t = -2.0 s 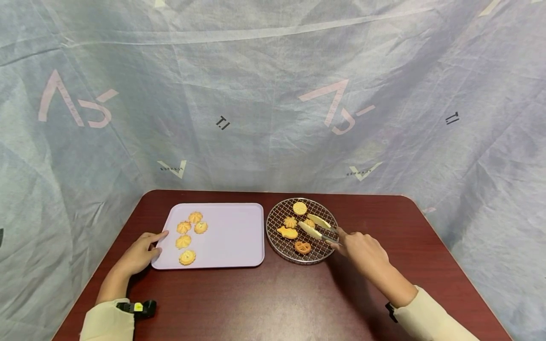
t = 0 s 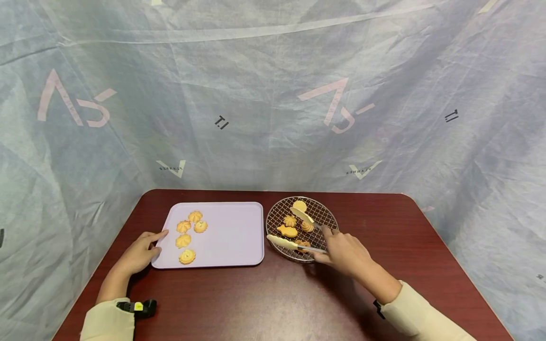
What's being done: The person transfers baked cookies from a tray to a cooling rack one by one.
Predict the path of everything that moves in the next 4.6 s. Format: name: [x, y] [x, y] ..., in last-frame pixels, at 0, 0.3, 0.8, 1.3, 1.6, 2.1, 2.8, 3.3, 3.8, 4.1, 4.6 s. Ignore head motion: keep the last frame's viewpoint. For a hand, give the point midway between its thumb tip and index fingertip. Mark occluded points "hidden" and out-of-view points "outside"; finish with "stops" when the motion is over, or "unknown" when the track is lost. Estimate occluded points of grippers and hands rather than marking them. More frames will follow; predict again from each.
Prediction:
metal tongs with cream tips: [305, 236] [299, 238] [284, 238] [272, 239] [264, 239] [254, 240] [240, 237] [232, 234] [226, 232] [223, 231] [221, 230]
right hand: [318, 241] [309, 241] [296, 242] [283, 242] [275, 244] [264, 241] [249, 238] [243, 236] [236, 234] [232, 233] [231, 234]

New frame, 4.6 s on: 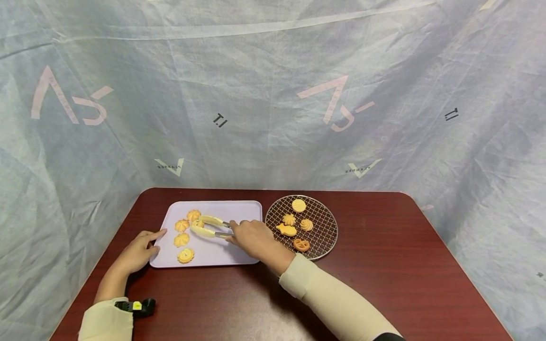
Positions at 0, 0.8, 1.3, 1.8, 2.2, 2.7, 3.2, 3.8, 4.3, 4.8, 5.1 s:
metal tongs with cream tips: [219, 229] [227, 231] [235, 231] [243, 233] [250, 232] [261, 234] [275, 235] [297, 234] [317, 229] [329, 225] [333, 225]
ring-shaped butter cookie: [198, 224] [205, 225] [213, 224] [220, 226] [227, 225] [238, 225] [252, 223] [272, 219] [294, 214] [309, 210] [314, 210]
right hand: [230, 233] [237, 234] [244, 235] [252, 236] [261, 239] [272, 240] [285, 240] [307, 239] [328, 235] [339, 231] [343, 230]

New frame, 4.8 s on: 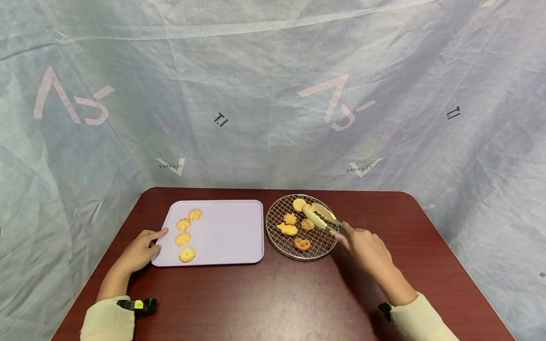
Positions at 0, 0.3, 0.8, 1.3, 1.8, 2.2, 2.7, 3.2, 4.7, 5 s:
metal tongs with cream tips: [330, 224] [334, 224] [335, 226] [334, 227] [328, 229] [323, 230] [317, 231] [300, 235] [255, 244] [248, 244]
right hand: [340, 230] [344, 229] [345, 232] [344, 232] [336, 233] [333, 234] [326, 234] [307, 238] [262, 247] [255, 247]

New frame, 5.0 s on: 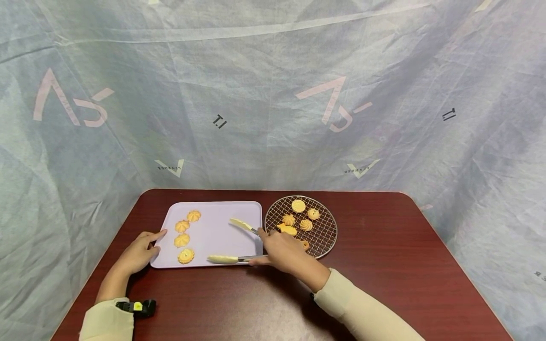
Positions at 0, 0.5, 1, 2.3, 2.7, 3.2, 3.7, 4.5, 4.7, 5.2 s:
metal tongs with cream tips: [247, 245] [233, 245] [222, 245] [208, 252] [213, 248] [227, 246] [243, 243] [269, 233] [276, 231] [289, 224]
ring-shaped butter cookie: [185, 256] [185, 256] [185, 256] [185, 248] [189, 242] [202, 239] [218, 234] [244, 221] [252, 218] [268, 211]
right hand: [254, 248] [241, 246] [230, 246] [219, 258] [223, 254] [235, 250] [251, 247] [276, 239] [282, 234] [296, 228]

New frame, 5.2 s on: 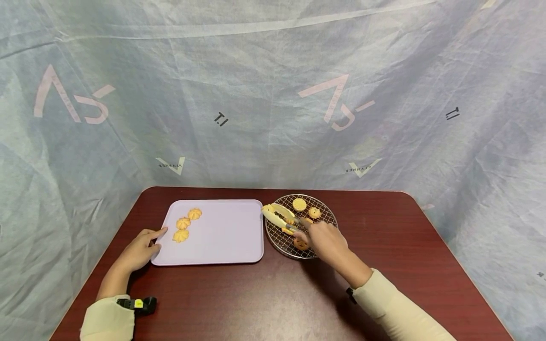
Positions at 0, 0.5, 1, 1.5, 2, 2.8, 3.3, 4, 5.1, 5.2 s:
metal tongs with cream tips: [290, 223] [299, 220] [300, 219] [300, 219] [297, 218] [278, 224] [259, 228] [228, 240] [201, 243] [202, 243]
ring-shaped butter cookie: [269, 209] [278, 207] stops
right hand: [297, 227] [305, 224] [306, 223] [307, 224] [304, 222] [285, 224] [267, 232] [237, 242] [211, 250] [211, 250]

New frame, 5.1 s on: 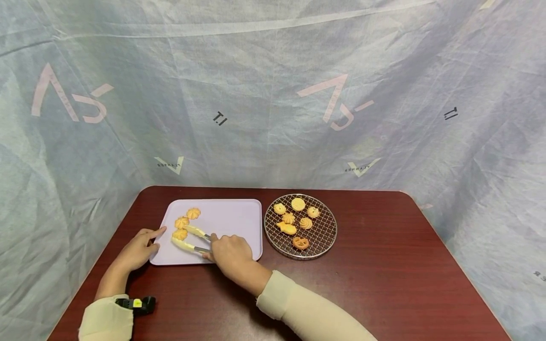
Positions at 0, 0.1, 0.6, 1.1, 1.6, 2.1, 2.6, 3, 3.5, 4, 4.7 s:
metal tongs with cream tips: [200, 242] [200, 243] [212, 238] [235, 235] [257, 235] [279, 235] [305, 240] [324, 244] [337, 249] [341, 252] [328, 251]
flower-shaped golden cookie: [180, 235] [180, 235] [191, 231] [212, 226] [234, 223] [256, 221] [280, 224] [299, 226] [313, 232] [316, 236] [316, 236]
right hand: [209, 250] [210, 250] [221, 245] [243, 240] [265, 241] [288, 241] [315, 247] [333, 252] [348, 257] [351, 260] [339, 256]

